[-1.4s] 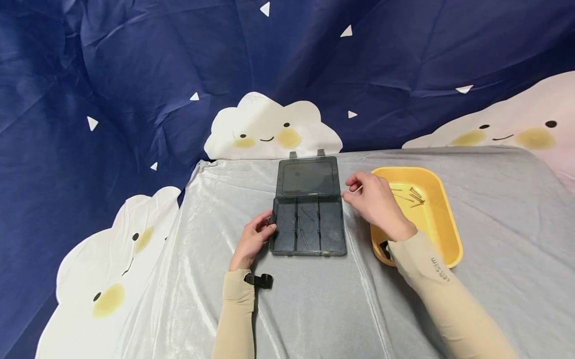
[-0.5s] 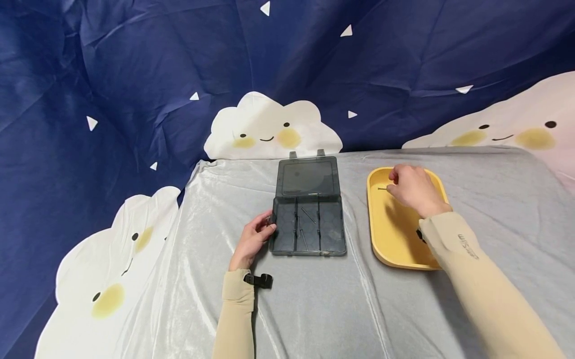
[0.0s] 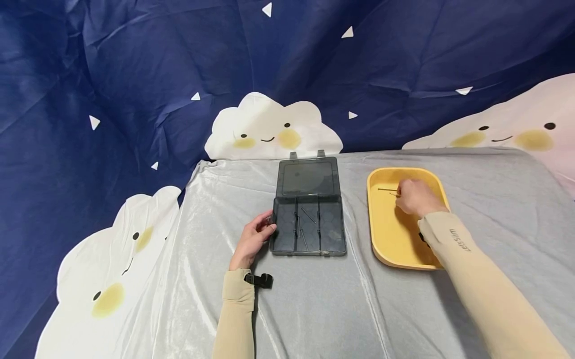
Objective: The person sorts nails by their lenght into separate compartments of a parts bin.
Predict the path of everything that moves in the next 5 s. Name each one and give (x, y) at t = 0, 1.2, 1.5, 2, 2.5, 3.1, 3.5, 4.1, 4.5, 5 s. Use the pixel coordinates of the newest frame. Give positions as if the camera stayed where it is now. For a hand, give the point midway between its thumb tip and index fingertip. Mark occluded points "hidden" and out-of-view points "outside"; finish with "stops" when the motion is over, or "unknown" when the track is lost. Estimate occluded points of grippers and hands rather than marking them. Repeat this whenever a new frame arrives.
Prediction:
long metal nail: (396, 195) (390, 203) (389, 205) (388, 207) (388, 207) (387, 204) (387, 199) (386, 194) (384, 192) (375, 189)
right hand: (407, 199) (401, 208) (399, 210) (398, 212) (399, 213) (395, 211) (398, 206) (396, 199) (393, 196) (386, 194)

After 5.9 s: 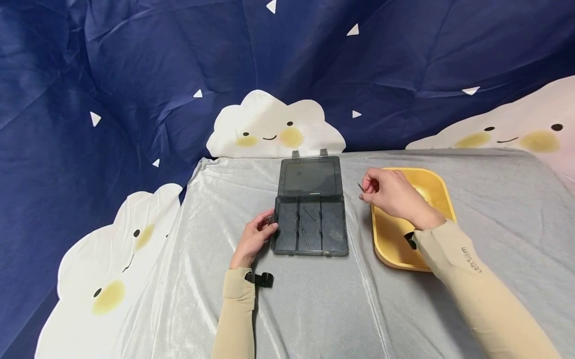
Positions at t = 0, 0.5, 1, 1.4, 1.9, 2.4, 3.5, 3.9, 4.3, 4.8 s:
long metal nail: (363, 189) (347, 193) (326, 209) (318, 220) (315, 224) (314, 230) (314, 237) stops
right hand: (371, 193) (355, 198) (333, 213) (325, 224) (322, 228) (322, 231) (331, 222) (356, 203) (382, 185) (393, 187)

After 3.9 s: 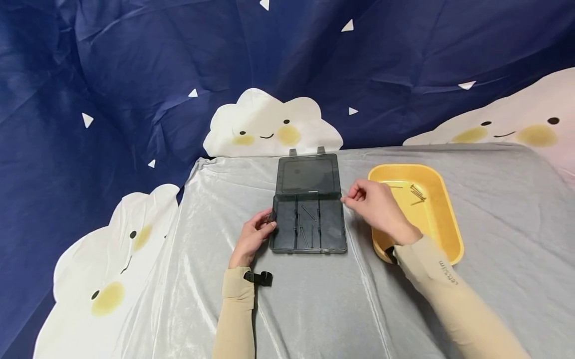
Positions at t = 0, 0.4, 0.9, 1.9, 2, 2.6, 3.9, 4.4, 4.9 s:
long metal nail: (394, 186) (394, 186) (394, 186) (382, 186) (382, 188) (377, 201) (376, 202) (375, 200) (375, 196)
right hand: (353, 200) (379, 182) (391, 184) (391, 194) (391, 194) (390, 205) stops

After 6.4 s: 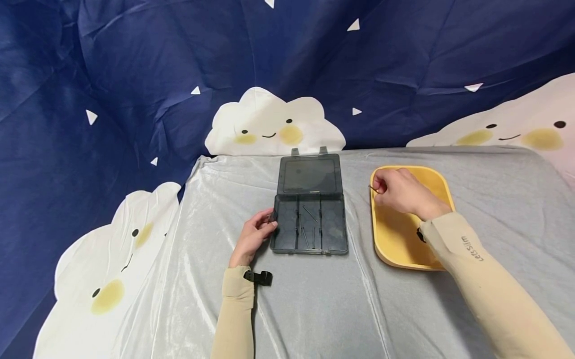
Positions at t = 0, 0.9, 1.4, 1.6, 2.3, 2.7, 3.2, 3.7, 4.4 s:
long metal nail: (374, 188) (359, 188) (339, 192) (333, 196) (317, 202) (315, 209) (312, 215) stops
right hand: (387, 194) (371, 193) (346, 199) (339, 202) (324, 206) (320, 212) (319, 216) (323, 208) (351, 190)

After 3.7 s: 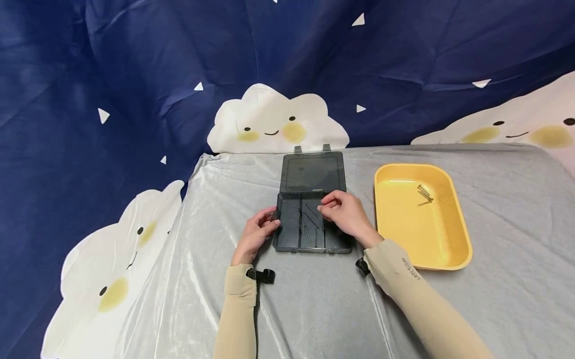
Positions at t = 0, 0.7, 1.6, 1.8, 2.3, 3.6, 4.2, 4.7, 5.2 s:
right hand: (326, 206) (355, 188) (400, 178) (403, 187) (411, 197) (422, 205) (415, 211) stops

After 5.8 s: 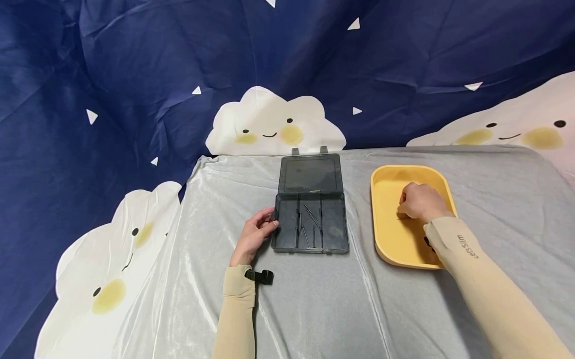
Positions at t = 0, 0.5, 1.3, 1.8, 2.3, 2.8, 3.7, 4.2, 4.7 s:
short metal nail: (401, 206) (399, 201) (399, 192) (396, 188) (393, 186) (385, 181) (368, 182) (355, 185) (343, 189)
right hand: (409, 210) (408, 203) (404, 191) (403, 188) (397, 186) (392, 184) (375, 181) (363, 185) (350, 189)

